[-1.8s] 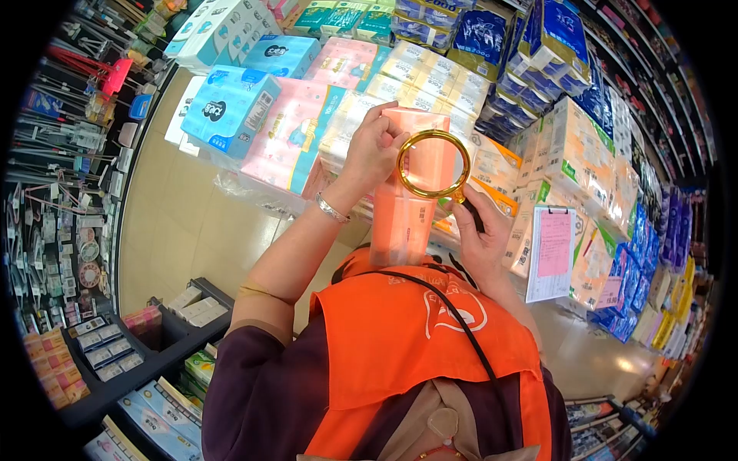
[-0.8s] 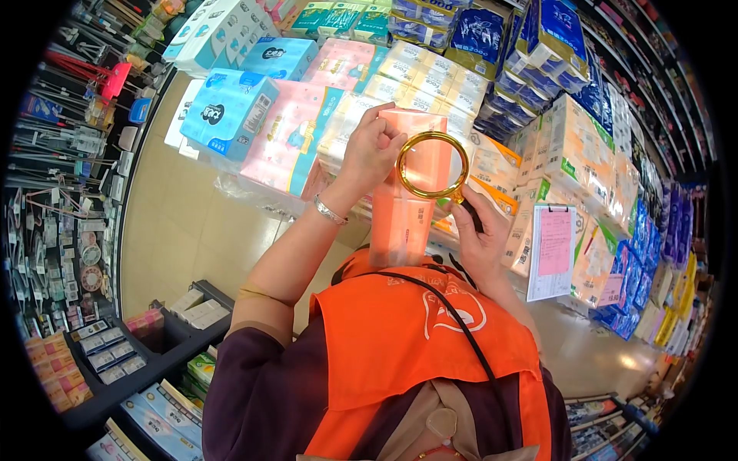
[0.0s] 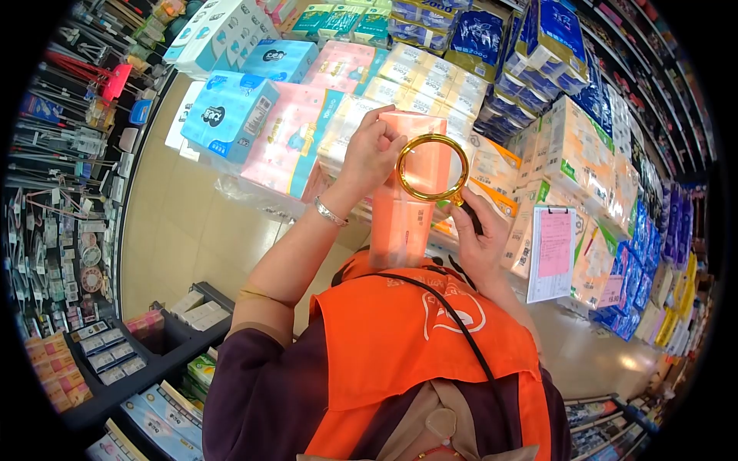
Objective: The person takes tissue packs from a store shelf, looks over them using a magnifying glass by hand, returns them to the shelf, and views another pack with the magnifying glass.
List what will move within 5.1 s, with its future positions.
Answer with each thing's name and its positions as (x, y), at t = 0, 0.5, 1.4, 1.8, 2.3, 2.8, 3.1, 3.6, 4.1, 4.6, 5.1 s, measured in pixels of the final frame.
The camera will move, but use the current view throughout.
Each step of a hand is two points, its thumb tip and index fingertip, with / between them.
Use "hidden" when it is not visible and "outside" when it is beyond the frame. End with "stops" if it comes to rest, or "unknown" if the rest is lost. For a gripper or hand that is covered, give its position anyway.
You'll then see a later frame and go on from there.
gold-rimmed magnifying glass: (432, 168) (433, 168) (435, 168) (436, 167) (467, 167) (502, 202) (478, 204) (486, 201) (555, 226) (560, 222) (561, 227)
orange tissue pack: (406, 189) (406, 189) (408, 189) (408, 189) (403, 176) (369, 155) (360, 170) (367, 139) (363, 122) stops
left hand: (404, 141)/(395, 143) (403, 141)/(395, 144) (404, 139)/(396, 144) (404, 138)/(395, 143) (400, 117)/(390, 121) (334, 101)/(318, 97) (334, 131)/(305, 105) (311, 112)/(306, 98) (311, 121)/(320, 119) (311, 123)/(314, 123) (309, 123)/(319, 120)
right hand: (453, 210)/(459, 185) (453, 209)/(458, 185) (454, 210)/(459, 185) (456, 210)/(459, 185) (477, 210)/(480, 189) (501, 235)/(499, 223) (482, 236)/(478, 227) (486, 229)/(480, 218) (521, 229)/(514, 207) (518, 229)/(532, 188) (519, 230)/(536, 204)

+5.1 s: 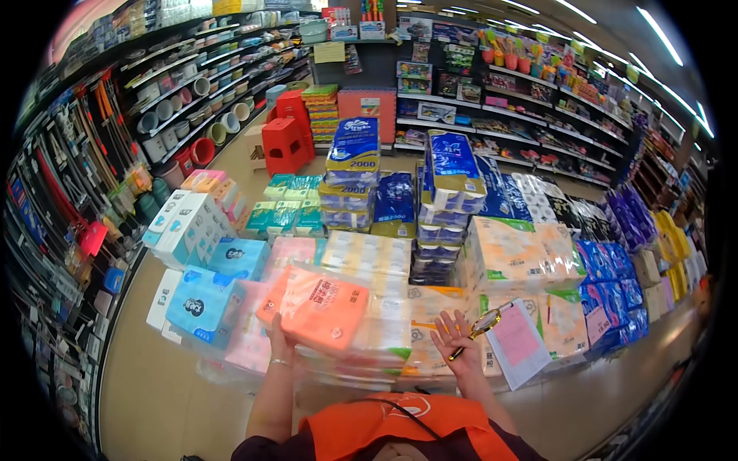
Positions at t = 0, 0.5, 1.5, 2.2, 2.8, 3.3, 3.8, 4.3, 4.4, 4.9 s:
gold-rimmed magnifying glass: (485, 323) (483, 324) (507, 318) (356, 431) outside outside outside outside outside outside
orange tissue pack: (316, 307) (314, 307) (300, 304) stops
left hand: (276, 315)/(282, 311) (275, 314)/(282, 316) (306, 347)/(310, 344) outside unknown
right hand: (453, 343)/(458, 319) (449, 343)/(456, 341) (477, 353)/(467, 339) (382, 451)/(382, 453) outside outside outside outside outside outside

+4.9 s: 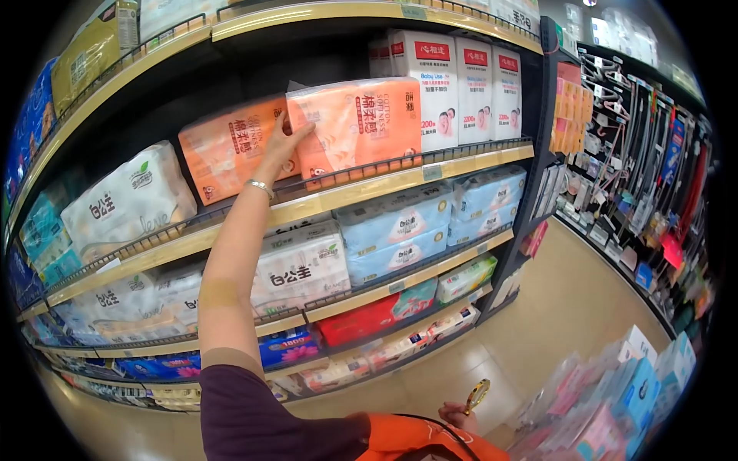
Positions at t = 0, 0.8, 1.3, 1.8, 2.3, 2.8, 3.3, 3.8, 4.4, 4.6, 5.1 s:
gold-rimmed magnifying glass: (476, 395) (475, 392) (480, 374) (531, 447) outside hidden hidden hidden hidden hidden hidden
orange tissue pack: (355, 127) (368, 124) (412, 143) (561, 294) outside outside outside hidden hidden hidden hidden
left hand: (313, 127)/(290, 112) (333, 136)/(297, 103) (442, 251)/(429, 212) (549, 330)/(557, 283) unknown
right hand: (450, 416)/(447, 405) (447, 410)/(444, 398) (455, 395)/(452, 382) (500, 456)/(508, 442) outside unknown

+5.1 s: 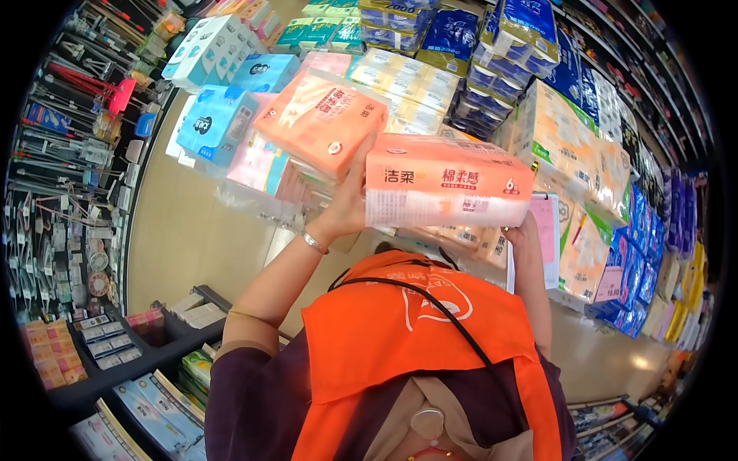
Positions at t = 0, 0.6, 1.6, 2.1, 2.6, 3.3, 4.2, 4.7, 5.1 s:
gold-rimmed magnifying glass: (534, 169) (526, 166) (520, 137) (520, 141) (512, 143) (512, 146) (508, 146) (509, 147) (512, 153)
orange tissue pack: (447, 181) (431, 172) (419, 174) (429, 178) (428, 181) (432, 181) (430, 180) (428, 181) (427, 188)
left hand: (404, 217)/(377, 135) (367, 155)/(366, 150) (345, 136)/(350, 137) (341, 135)/(369, 153) (348, 150)/(371, 161) (358, 161)/(373, 164) (374, 167)/(380, 170) (377, 181)/(375, 174) (370, 168)/(374, 168)
right hand: (509, 192)/(501, 187) (510, 181)/(501, 191) (498, 160)/(496, 160) (516, 161)/(500, 154) (507, 158)/(492, 157) (507, 156)/(492, 154) (501, 156)/(486, 155) (501, 158)/(487, 157) (503, 164)/(491, 161)

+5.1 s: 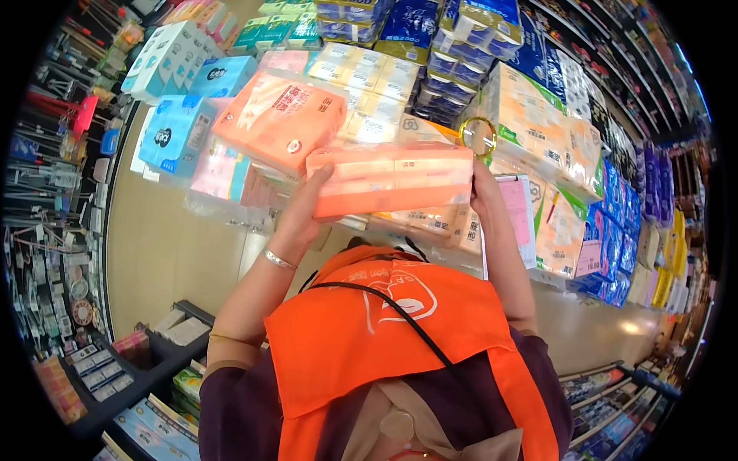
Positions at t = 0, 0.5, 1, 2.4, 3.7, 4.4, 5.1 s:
gold-rimmed magnifying glass: (477, 137) (436, 188) (398, 197) (393, 100) (388, 98) (386, 94) (361, 175)
orange tissue pack: (391, 181) (354, 162) (343, 182) stops
left hand: (329, 166)/(335, 166) (333, 106)/(327, 84) (333, 139)/(321, 107) (335, 144)/(327, 108) (343, 151)/(340, 101) (334, 138)/(337, 128) (346, 154)/(358, 123)
right hand: (469, 149)/(456, 147) (418, 219)/(408, 199) (386, 229)/(380, 216) (356, 148)/(370, 122) (358, 150)/(370, 119) (366, 130)/(372, 118) (379, 211)/(371, 205)

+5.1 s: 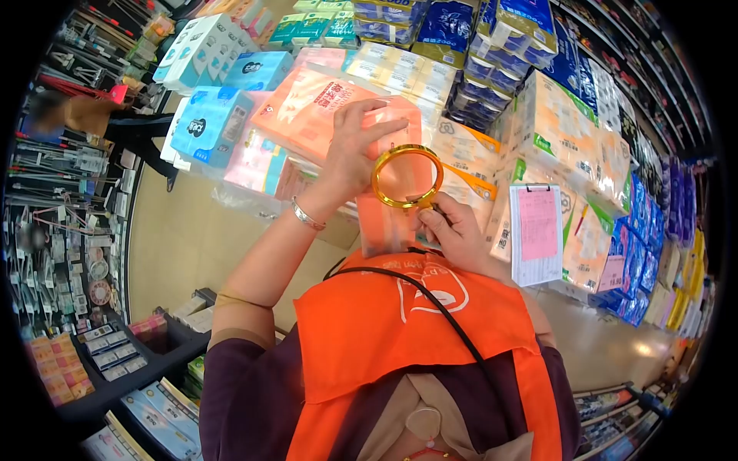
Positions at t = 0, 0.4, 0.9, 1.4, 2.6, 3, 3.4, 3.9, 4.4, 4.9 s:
gold-rimmed magnifying glass: (407, 176) (413, 164) (410, 163) (405, 165) (543, 187) hidden hidden hidden (296, 371) (293, 387)
orange tissue pack: (390, 179) (388, 180) (388, 179) (385, 179) (483, 180) (442, 184) hidden hidden hidden hidden
left hand: (392, 155)/(406, 125) (390, 155)/(404, 125) (399, 159)/(403, 126) (395, 155)/(405, 126) (472, 199)/(465, 165) (417, 224)/(411, 214) (306, 358)/(299, 347) unknown
right hand: (423, 214)/(415, 207) (428, 206)/(417, 199) (423, 205)/(413, 189) (421, 205)/(409, 188) (522, 200)/(516, 191) (421, 186)/(421, 181) (303, 269)/(301, 263) (290, 375)/(288, 371) (303, 387)/(303, 383) (297, 403)/(297, 400)

